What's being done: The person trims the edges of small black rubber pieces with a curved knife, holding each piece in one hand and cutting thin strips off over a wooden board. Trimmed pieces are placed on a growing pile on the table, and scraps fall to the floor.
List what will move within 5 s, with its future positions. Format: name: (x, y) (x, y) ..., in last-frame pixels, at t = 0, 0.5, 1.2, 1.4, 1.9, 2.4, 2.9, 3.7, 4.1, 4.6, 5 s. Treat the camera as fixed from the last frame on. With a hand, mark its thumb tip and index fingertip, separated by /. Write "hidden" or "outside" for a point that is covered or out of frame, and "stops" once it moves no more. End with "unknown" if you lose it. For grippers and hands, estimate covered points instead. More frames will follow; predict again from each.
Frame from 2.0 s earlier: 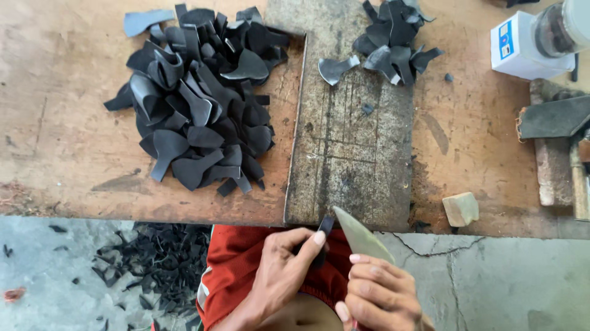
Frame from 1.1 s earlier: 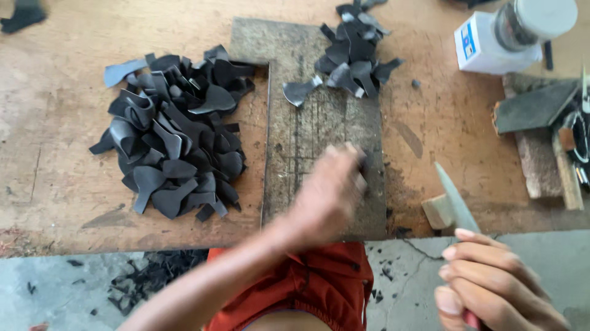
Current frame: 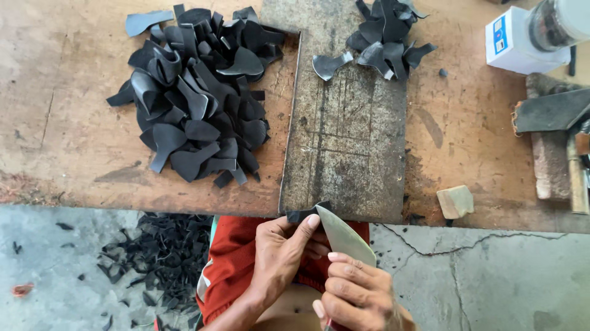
curved knife with red grip: (347, 241) (350, 243) (334, 229) (325, 224) (347, 234) (328, 222) (336, 188) (338, 228) (336, 227) (347, 234) (339, 228)
black rubber piece: (306, 214) (305, 218) (304, 221) (301, 225) (304, 222) (299, 224) (304, 222) (303, 215) (306, 215) (314, 212) (316, 215)
left hand: (313, 218)/(322, 225) (318, 219)/(327, 234) (321, 223)/(321, 239) (319, 232)/(319, 242) (321, 223)/(322, 243) (317, 225)/(323, 238) (314, 224)/(314, 250) (302, 234)/(307, 247) (318, 222)/(321, 244) (323, 220)/(332, 236) (324, 225)/(315, 245)
right hand: (315, 296)/(331, 299) (326, 295)/(340, 299) (316, 289)/(328, 288) (303, 288)/(317, 282) (330, 294)/(342, 294) (311, 285)/(323, 282) (311, 244)/(326, 237) (313, 287)/(327, 288) (309, 289)/(325, 288) (324, 288)/(337, 291) (319, 289)/(332, 287)

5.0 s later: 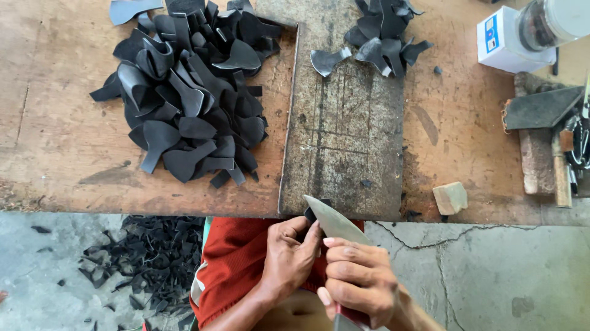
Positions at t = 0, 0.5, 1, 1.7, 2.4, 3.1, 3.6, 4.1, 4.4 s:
curved knife with red grip: (338, 226) (338, 226) (324, 216) (353, 235) (323, 211) (351, 236) (337, 205) (367, 225) (392, 233)
black rubber piece: (312, 213) (310, 213) (301, 234) (313, 219) (311, 217) (309, 216) (308, 235) (323, 195) (350, 102)
left hand: (320, 222)/(311, 243) (317, 221)/(322, 239) (317, 225)/(323, 237) (319, 226)/(317, 251) (314, 229)/(307, 252) (312, 222)/(311, 250) (318, 244)/(320, 255) (325, 203)/(311, 224) (334, 120)/(312, 90)
right hand: (320, 288)/(333, 286) (314, 285)/(329, 282) (307, 285)/(321, 278) (326, 294)/(342, 293) (300, 282)/(316, 273) (327, 304)/(348, 300) (307, 269)/(323, 261) (336, 277)/(351, 280) (375, 285)/(387, 286)

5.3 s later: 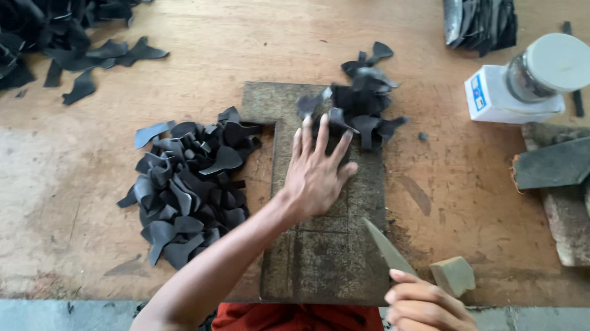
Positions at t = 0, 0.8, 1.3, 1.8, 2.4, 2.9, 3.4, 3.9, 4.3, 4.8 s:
curved knife with red grip: (391, 255) (369, 261) (375, 282) (350, 323) (345, 317) (350, 325) (336, 314) (314, 302) (345, 317) (320, 296)
black rubber piece: (336, 121) (315, 135) stops
black rubber piece: hidden (263, 192) (334, 318) (322, 305) (330, 308) (330, 305) (329, 313) (327, 279) (333, 308) (336, 278)
left hand: (357, 163)/(350, 129) (271, 204)/(280, 185) (328, 326)/(331, 319) (323, 306)/(330, 302) (324, 289)/(336, 298) (327, 294)/(336, 297) (330, 298)/(338, 309) (325, 309)/(332, 307) (329, 295)/(339, 301) (330, 316)/(337, 312)
right hand: (393, 315)/(399, 315) (348, 309)/(357, 308) outside outside outside outside outside outside outside outside

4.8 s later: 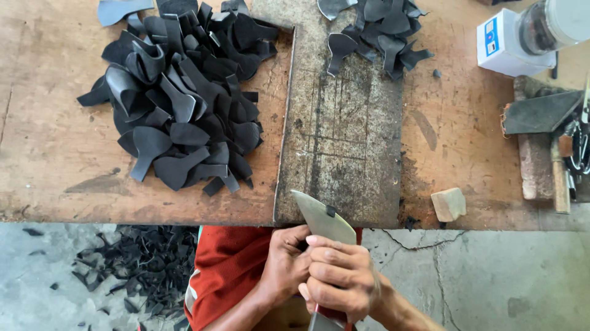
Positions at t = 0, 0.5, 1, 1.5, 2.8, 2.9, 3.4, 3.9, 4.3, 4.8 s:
curved knife with red grip: (326, 222) (355, 239) (362, 201) (348, 249) (348, 245) (349, 245) (341, 238) (318, 200) (366, 233) (350, 247)
black rubber piece: (330, 211) (329, 237) (314, 234) (300, 214) (302, 223) (303, 222) (302, 225) (292, 232) (309, 224) (304, 225)
left hand: (323, 246)/(330, 243) (325, 231)/(333, 234) (311, 239)/(317, 238) (304, 225)/(312, 241) (319, 223)/(328, 239) (319, 222)/(328, 239) (320, 227)/(321, 247) (319, 249)/(317, 248) (320, 228)/(319, 250) (321, 229)/(322, 248)
right hand: (303, 292)/(311, 284) (331, 292)/(342, 296) (331, 250)/(342, 251) (327, 318)/(346, 311) (329, 301)/(341, 306) (328, 303)/(340, 307) (321, 298)/(338, 301) (296, 279)/(309, 264) (350, 288)/(357, 294) (336, 303)/(350, 307)

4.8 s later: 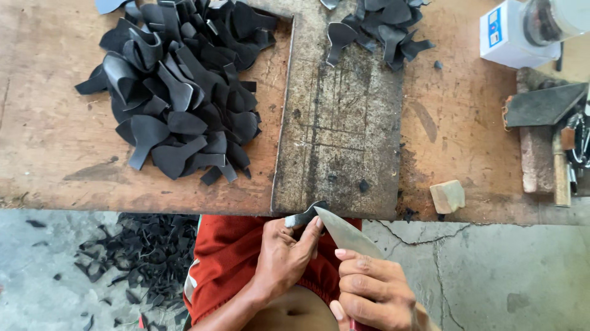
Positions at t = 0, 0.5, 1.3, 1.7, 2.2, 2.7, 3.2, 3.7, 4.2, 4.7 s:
curved knife with red grip: (348, 238) (360, 185) (340, 236) (325, 197) (343, 242) (337, 228) (338, 231) (337, 235) (337, 235) (314, 219)
black rubber piece: (303, 216) (317, 238) (297, 215) (297, 221) (296, 219) (297, 199) (296, 206) (298, 206) (300, 208) (294, 220)
left hand: (320, 221)/(320, 239) (327, 243)/(320, 261) (312, 218)/(314, 240) (317, 226)/(322, 236) (308, 222)/(314, 242) (292, 224)/(307, 233) (296, 216)/(303, 229) (304, 210)/(314, 226) (307, 214)/(317, 229) (308, 221)/(308, 237)
right hand: (333, 293)/(347, 297) (335, 234)/(349, 233) (323, 296)/(335, 299) (306, 254)/(320, 256) (320, 305)/(341, 306) (309, 283)/(321, 287) (304, 291)/(324, 291) (313, 288)/(325, 294) (311, 293)/(327, 296) (295, 288)/(310, 285)

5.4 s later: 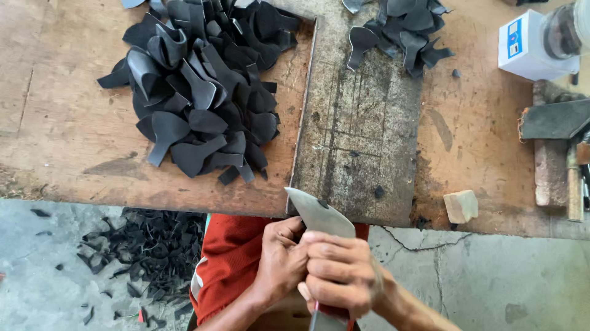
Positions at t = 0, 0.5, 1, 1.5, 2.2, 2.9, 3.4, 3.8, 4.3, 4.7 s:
curved knife with red grip: (323, 218) (372, 217) (370, 218) (366, 232) (346, 237) (335, 227) (364, 225) (345, 238) (331, 224) (345, 177)
black rubber piece: (303, 223) (320, 222) (316, 218) (320, 204) (300, 211) (298, 218) (306, 217) (299, 215) (296, 222) (308, 220)
left hand: (320, 234)/(321, 240) (325, 228)/(325, 240) (322, 223)/(327, 223) (315, 211)/(302, 205) (314, 217)/(321, 240) (318, 226)/(319, 240) (316, 221)/(326, 240) (317, 219)/(319, 239) (316, 228)/(318, 244) (318, 229)/(323, 251)
right hand: (299, 290)/(316, 280) (356, 264)/(363, 272) (352, 262)/(359, 270) (354, 290)/(363, 293) (325, 293)/(337, 297) (315, 287)/(331, 289) (353, 287)/(362, 291) (325, 296)/(338, 300) (313, 292)/(332, 290) (321, 232)/(336, 230)

